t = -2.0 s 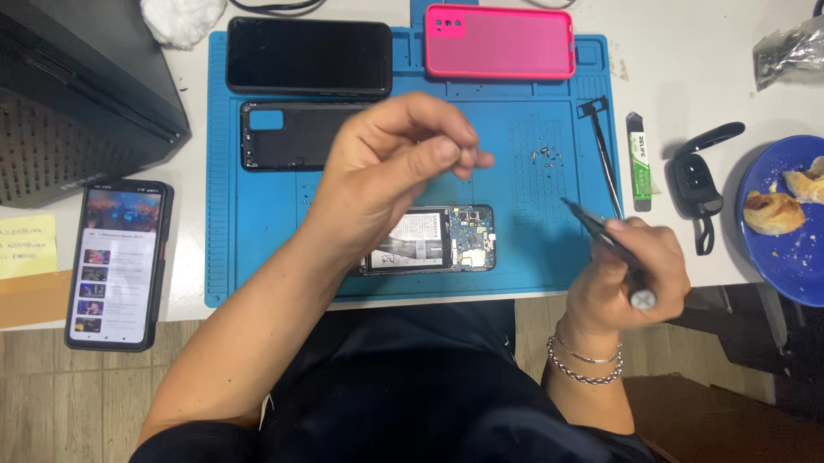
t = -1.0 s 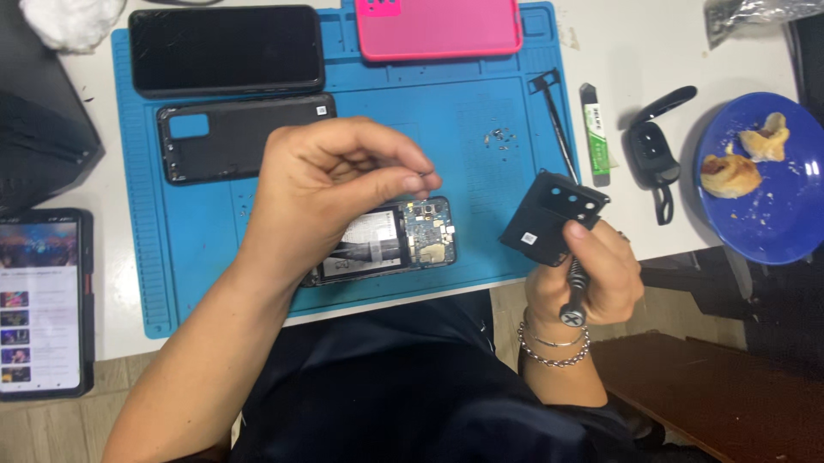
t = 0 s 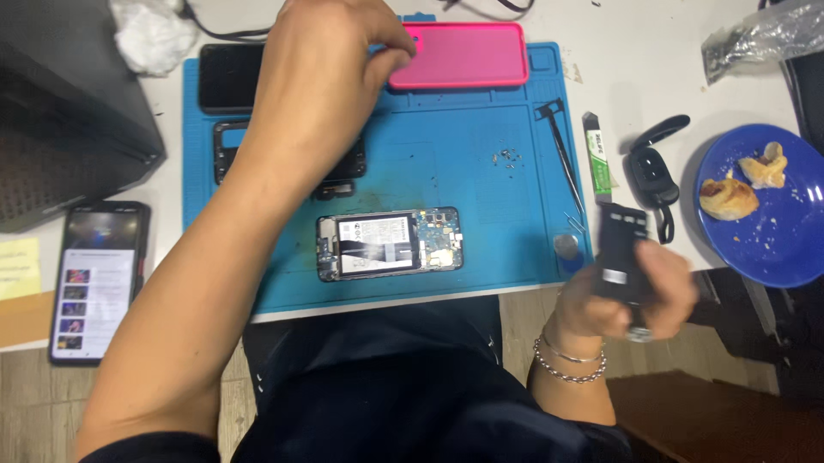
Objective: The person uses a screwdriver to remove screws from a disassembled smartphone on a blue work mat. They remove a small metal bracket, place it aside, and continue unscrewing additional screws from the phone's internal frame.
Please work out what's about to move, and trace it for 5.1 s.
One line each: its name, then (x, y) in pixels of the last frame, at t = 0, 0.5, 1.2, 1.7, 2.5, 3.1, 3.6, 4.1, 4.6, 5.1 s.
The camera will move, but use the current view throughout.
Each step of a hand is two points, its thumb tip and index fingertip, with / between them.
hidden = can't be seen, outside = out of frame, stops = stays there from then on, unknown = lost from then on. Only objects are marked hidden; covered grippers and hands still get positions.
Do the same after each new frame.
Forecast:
precision screwdriver: (636, 319) (689, 275) (687, 274) (688, 274) (682, 268) (683, 269) (521, 249) (559, 128) (499, 115) (491, 151)
black motherboard cover plate: (621, 251) (679, 222) (668, 217) (667, 216) (660, 210) (673, 216) (479, 214) (500, 131) (463, 135) (459, 135)
left hand: (400, 56)/(405, 48) (468, 144)/(486, 145) (515, 136)/(513, 147) (542, 134)/(545, 149) (578, 196)/(582, 171) (433, 170)/(438, 159) (369, 252)/(370, 227) (261, 233)/(271, 230) (256, 241)/(261, 237) (278, 270)/(285, 256)
right hand: (615, 307)/(640, 242) (669, 227)/(677, 216) (676, 221)/(678, 217) (669, 221)/(674, 213) (664, 217)/(668, 209) (668, 217)/(667, 209) (493, 229)/(489, 208) (520, 122)/(535, 124) (474, 140)/(482, 120) (487, 166)/(471, 143)

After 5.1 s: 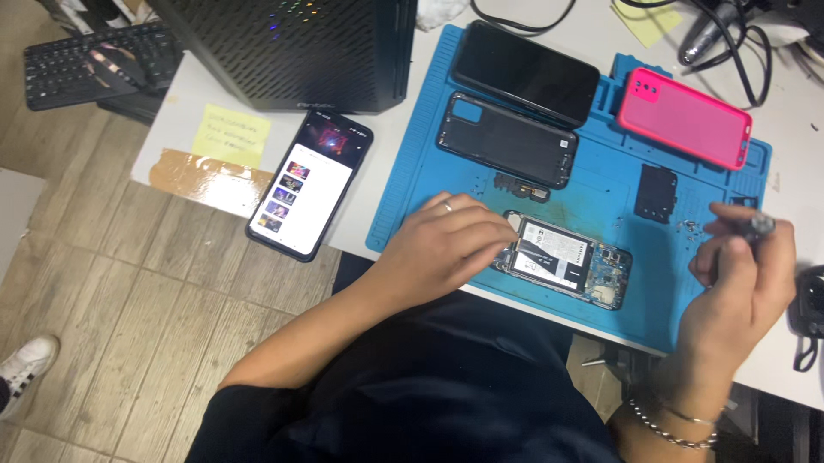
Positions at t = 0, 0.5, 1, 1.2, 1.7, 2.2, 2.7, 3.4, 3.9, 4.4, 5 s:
precision screwdriver: (739, 228) (710, 271) (703, 250) (707, 250) (710, 254) (717, 258) stops
small black speaker bracket: (521, 188) (521, 188) (521, 188) (521, 188) (526, 187) (531, 166) (518, 236) (518, 240) (519, 239) (517, 241) (519, 232)
left hand: (503, 246)/(513, 237) (499, 246)/(509, 236) (501, 245)/(512, 237) (502, 238)/(516, 232) (505, 186)/(508, 178) (478, 174)/(493, 181) (502, 254)/(517, 211) (515, 257)/(532, 235) (519, 263)/(536, 242) (525, 270)/(537, 242) (503, 266)/(524, 254)
right hand: (727, 238)/(715, 212) (717, 278)/(723, 221) (697, 246)/(718, 245) (699, 245)/(725, 250) (702, 249)/(731, 256) (704, 251)/(733, 255) (694, 251)/(725, 261) stops

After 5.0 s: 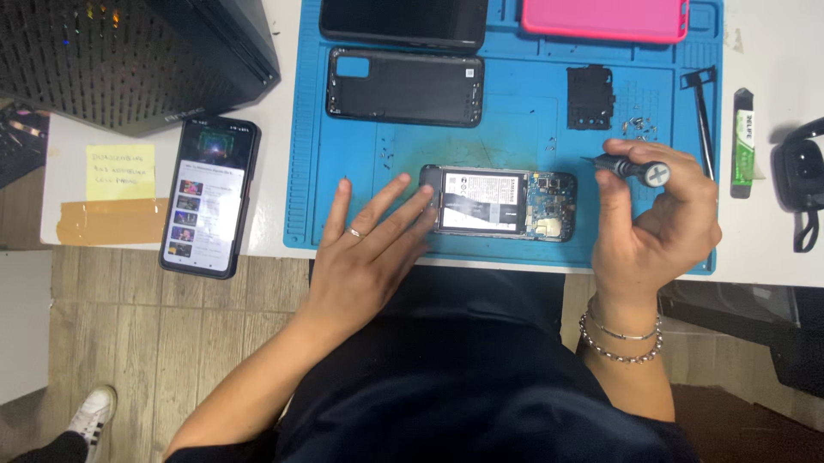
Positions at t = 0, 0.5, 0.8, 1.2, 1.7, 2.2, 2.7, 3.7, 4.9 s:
precision screwdriver: (627, 168) (626, 167) (622, 168) (622, 168) (623, 168) (639, 168) (633, 166) (636, 167) (457, 97)
left hand: (418, 233)/(433, 214) (437, 256)/(437, 220) (436, 247)/(434, 214) (369, 204)/(429, 195) (386, 196)/(424, 194) (375, 142)/(382, 129) (372, 129)/(378, 139) (424, 164)/(426, 166) (435, 229)/(429, 202)
right hand: (608, 162)/(641, 164) (605, 161)/(639, 163) (605, 161)/(637, 163) (601, 165)/(639, 167) (605, 165)/(643, 170) (622, 164)/(703, 150) (617, 167)/(682, 149) (617, 169)/(688, 149) (444, 121)/(473, 45)

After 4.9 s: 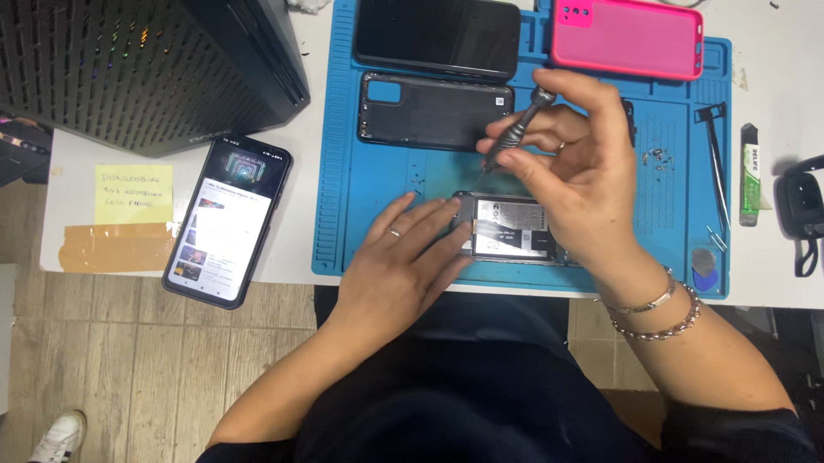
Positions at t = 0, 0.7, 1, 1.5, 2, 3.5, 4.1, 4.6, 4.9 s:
precision screwdriver: (515, 131) (501, 140) (499, 143) (495, 144) (485, 154) (489, 148) (498, 163) (488, 158) (484, 168)
right hand: (498, 154)/(536, 83) (488, 158)/(527, 101) (487, 162)/(524, 104) (489, 160)/(518, 108) (489, 168)/(495, 119) (499, 163)/(514, 120) (472, 174)/(513, 132) (463, 182)/(498, 123) (480, 185)/(498, 139)

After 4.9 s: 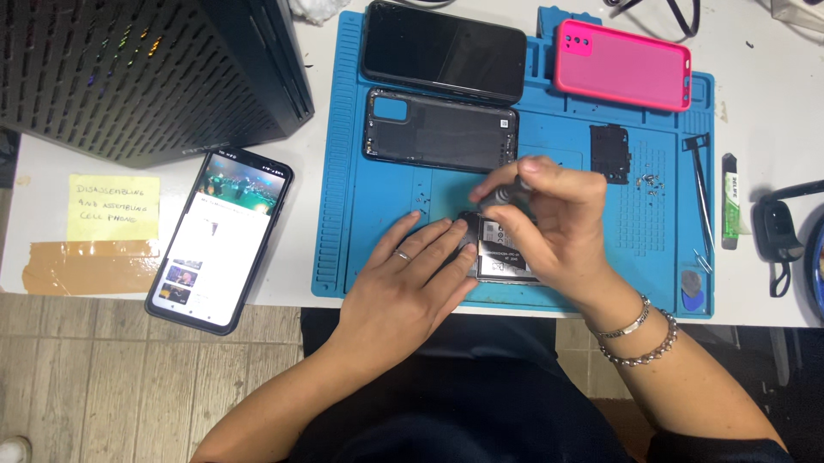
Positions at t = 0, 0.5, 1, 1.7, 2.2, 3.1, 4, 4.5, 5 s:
precision screwdriver: (502, 194) (508, 189) (501, 196) (502, 191) (496, 206) (503, 191) (644, 203) (645, 224) (645, 222)
smartphone with lit screen: (218, 240) (218, 240) (218, 240) (218, 240) (218, 240) (218, 240) (218, 240) (218, 240) (245, 220)
left hand: (479, 279)/(470, 251) (479, 280)/(471, 252) (480, 276)/(469, 247) (480, 277)/(470, 249) (477, 284)/(482, 254) (473, 285)/(479, 254) (488, 285)/(483, 254) (404, 286)/(391, 241) (290, 245)/(189, 192)
right hand: (494, 210)/(522, 168) (481, 212)/(528, 159) (507, 210)/(530, 166) (486, 207)/(531, 159) (489, 213)/(509, 176) (483, 208)/(518, 155) (599, 215)/(696, 171) (612, 228)/(700, 194) (613, 223)/(705, 194)

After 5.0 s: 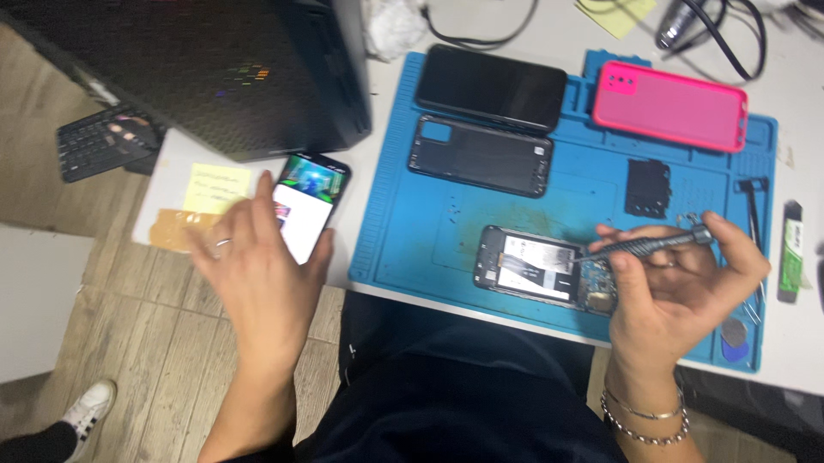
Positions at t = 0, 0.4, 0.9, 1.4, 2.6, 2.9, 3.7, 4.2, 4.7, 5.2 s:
precision screwdriver: (646, 244) (642, 243) (658, 250) (662, 260) (660, 263) (661, 264) (651, 263) (650, 262) (649, 261) (644, 259)
smartphone with lit screen: (304, 208) (302, 216) (323, 196) (226, 233) (283, 223) stops
left hand: (335, 233)/(267, 180) (425, 209)/(425, 178) (366, 209)/(357, 170) (263, 261)/(194, 195) (315, 235)/(272, 214) (317, 221)/(298, 178) (312, 228)/(305, 188) (290, 215)/(287, 189) (258, 237)/(258, 207) (236, 242)/(243, 201)
right hand: (617, 244)/(705, 222) (611, 249)/(701, 223) (622, 257)/(724, 229) (632, 261)/(727, 241) (631, 261)/(729, 244) (632, 259)/(727, 243) (624, 259)/(712, 242) (622, 258)/(714, 242) (622, 258)/(715, 241) (621, 253)/(710, 235)

